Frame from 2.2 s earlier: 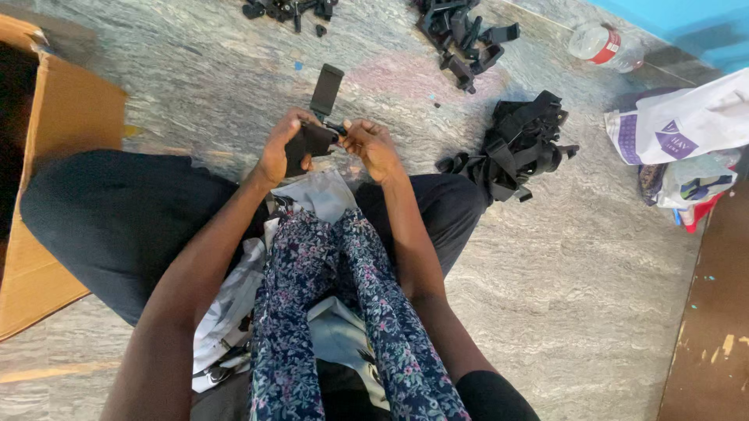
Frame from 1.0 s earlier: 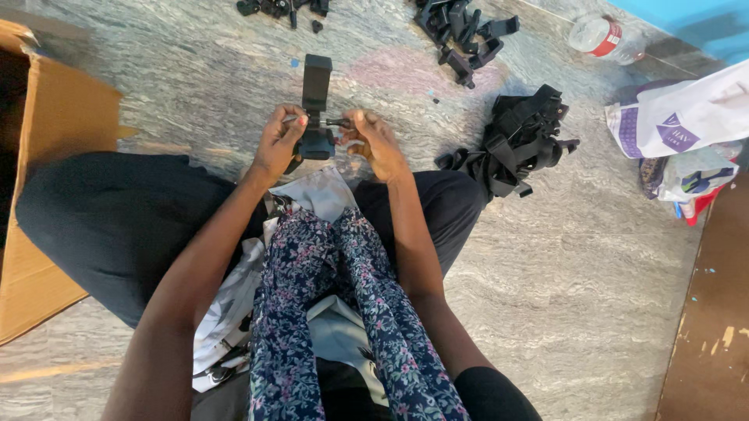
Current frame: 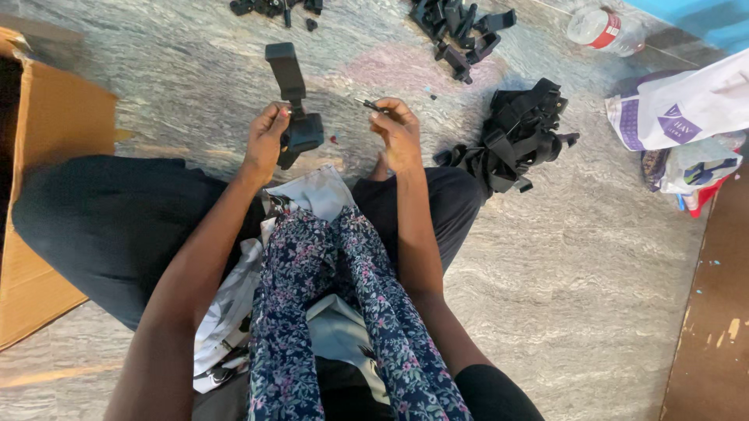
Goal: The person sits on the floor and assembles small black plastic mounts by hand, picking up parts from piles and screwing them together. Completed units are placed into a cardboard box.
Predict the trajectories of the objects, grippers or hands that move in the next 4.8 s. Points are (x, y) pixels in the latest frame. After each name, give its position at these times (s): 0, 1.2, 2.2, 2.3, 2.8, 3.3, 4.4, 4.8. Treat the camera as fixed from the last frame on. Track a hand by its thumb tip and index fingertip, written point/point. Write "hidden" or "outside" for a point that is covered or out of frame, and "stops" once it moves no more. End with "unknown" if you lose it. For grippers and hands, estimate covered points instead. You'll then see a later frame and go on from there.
black phone clamp: (286, 72) (366, 112) (337, 112) (340, 110) (403, 79) hidden hidden hidden
black head strap with mount base: (302, 136) (323, 188) hidden hidden hidden hidden hidden hidden
black head strap with mount base: hidden hidden hidden hidden hidden hidden (553, 174) (625, 170)
left hand: (286, 110)/(293, 118) (333, 185)/(339, 175) unknown
right hand: (375, 117)/(378, 108) (371, 88)/(363, 101) (342, 117)/(339, 88) (343, 117)/(343, 87) (424, 71)/(408, 63) (494, 68)/(489, 59) (572, 169)/(589, 175) (674, 170)/(712, 174)

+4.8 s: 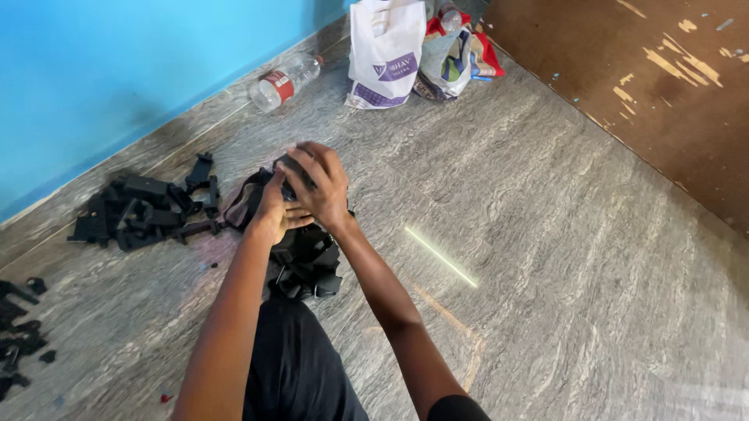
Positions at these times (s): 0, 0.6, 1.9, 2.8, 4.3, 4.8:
black phone clamp: hidden (35, 386) outside outside outside outside
black head strap with mount base: (287, 181) outside outside outside outside outside
left hand: (274, 164)/(290, 179) outside outside outside outside outside
right hand: (284, 164)/(294, 146) (75, 383)/(63, 356) outside outside outside outside

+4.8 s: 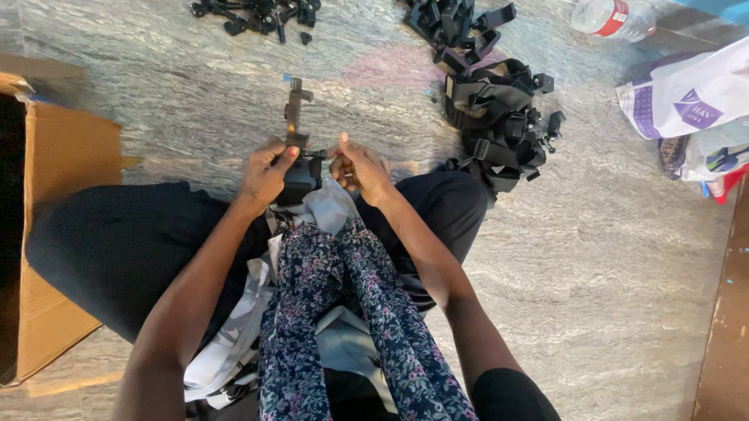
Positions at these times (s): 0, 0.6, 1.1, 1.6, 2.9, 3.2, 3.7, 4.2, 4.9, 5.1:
black phone clamp: (295, 113) (305, 118) (302, 118) (303, 118) (300, 124) (308, 117) (305, 115) (310, 117) (303, 114) (303, 115)
left hand: (297, 150)/(305, 145) (299, 152)/(300, 153) (299, 153)/(300, 153) (303, 154)/(304, 152) (297, 158)/(295, 158) (305, 151)/(306, 149) (304, 150)/(304, 149) (306, 150)/(303, 152) (304, 149)/(301, 153) (305, 150)/(306, 148)
right hand: (338, 144)/(331, 156) (329, 152)/(327, 156) (327, 153)/(326, 152) (325, 160)/(329, 155) (338, 149)/(333, 164) (342, 145)/(338, 143) (344, 143)/(344, 146) (343, 139)/(341, 152) (355, 136)/(353, 141) (338, 148)/(340, 141)

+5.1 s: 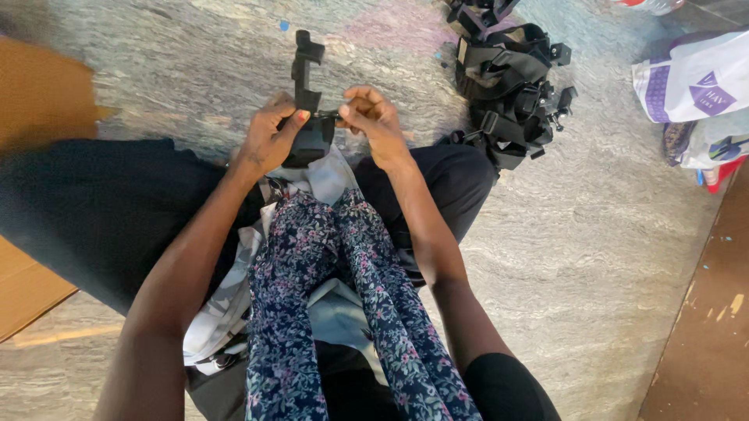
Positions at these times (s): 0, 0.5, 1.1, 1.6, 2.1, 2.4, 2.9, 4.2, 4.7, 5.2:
black phone clamp: (304, 71) (313, 72) (311, 71) (315, 69) (310, 69) (315, 72) (313, 71) (313, 66) (304, 61) (306, 45)
black head strap with mount base: (308, 141) (310, 141) (308, 141) (311, 140) (311, 138) (310, 142) (311, 140) (310, 135) (314, 135) (319, 129)
black thumbscrew: (332, 115) (334, 115) (333, 114) (335, 113) (336, 108) (338, 115) (335, 113) (334, 110) (338, 102) (345, 95)
left hand: (306, 112)/(307, 109) (309, 111)/(303, 115) (309, 112)/(304, 114) (310, 110)/(305, 113) (308, 110)/(300, 117) (310, 112)/(304, 116) (310, 111)/(303, 115) (309, 109)/(305, 111) (306, 100)/(307, 98) (315, 90)/(317, 81)
right hand: (341, 112)/(344, 104) (358, 101)/(356, 98) (358, 99)/(355, 108) (350, 105)/(348, 115) (350, 106)/(352, 106) (355, 99)/(352, 115) (345, 109)/(347, 114) (343, 104)/(341, 109) (348, 105)/(348, 99) (357, 91)/(356, 92)

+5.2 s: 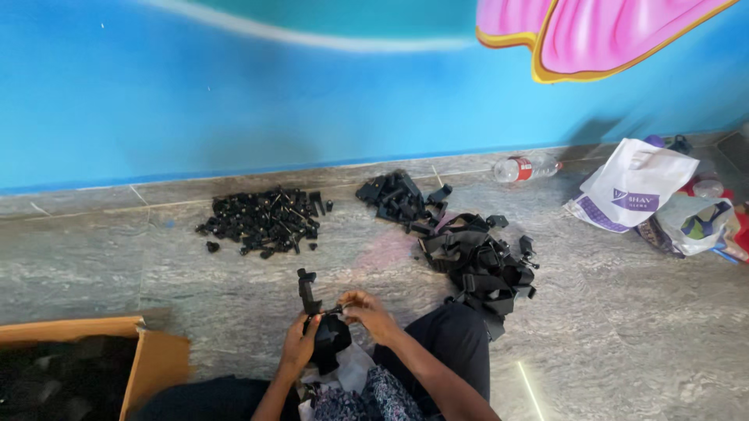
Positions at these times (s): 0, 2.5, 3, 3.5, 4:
black phone clamp: (307, 291) (360, 264) (312, 304) (375, 230) hidden
black head strap with mount base: (329, 341) (61, 379) hidden hidden hidden
left hand: (318, 316)/(320, 310) (99, 349)/(87, 346) (307, 301)/(299, 289) (347, 325)/(349, 314) (429, 311)/(434, 306)
right hand: (343, 304)/(344, 305) (346, 281)/(354, 263) (320, 323)/(316, 293) (365, 232)/(366, 235) (430, 230)/(430, 224)

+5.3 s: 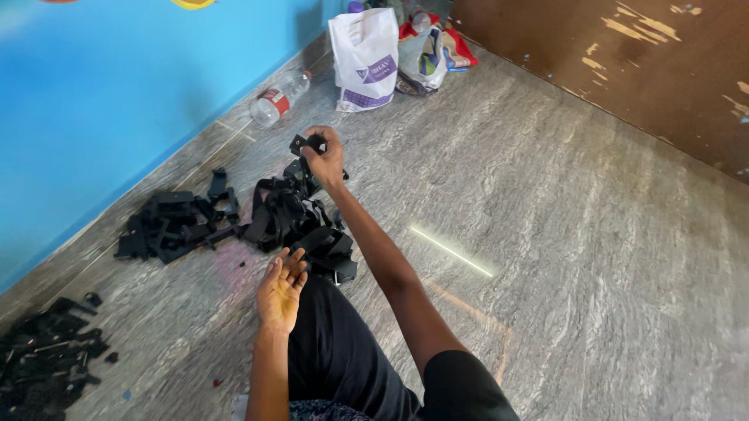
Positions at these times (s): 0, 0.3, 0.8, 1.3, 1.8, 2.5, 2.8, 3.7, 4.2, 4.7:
black phone clamp with head strap: (308, 147) (257, 142) (134, 321) outside outside outside outside outside outside outside
left hand: (276, 263)/(285, 252) (230, 285)/(244, 268) (103, 352)/(125, 333) outside outside outside outside outside outside outside
right hand: (305, 149)/(309, 136) (251, 129)/(257, 109) (160, 297)/(144, 277) (115, 411)/(101, 409) outside (135, 398)/(167, 400) outside (111, 413)/(127, 418) (109, 419)/(109, 416) (118, 420)/(122, 411)

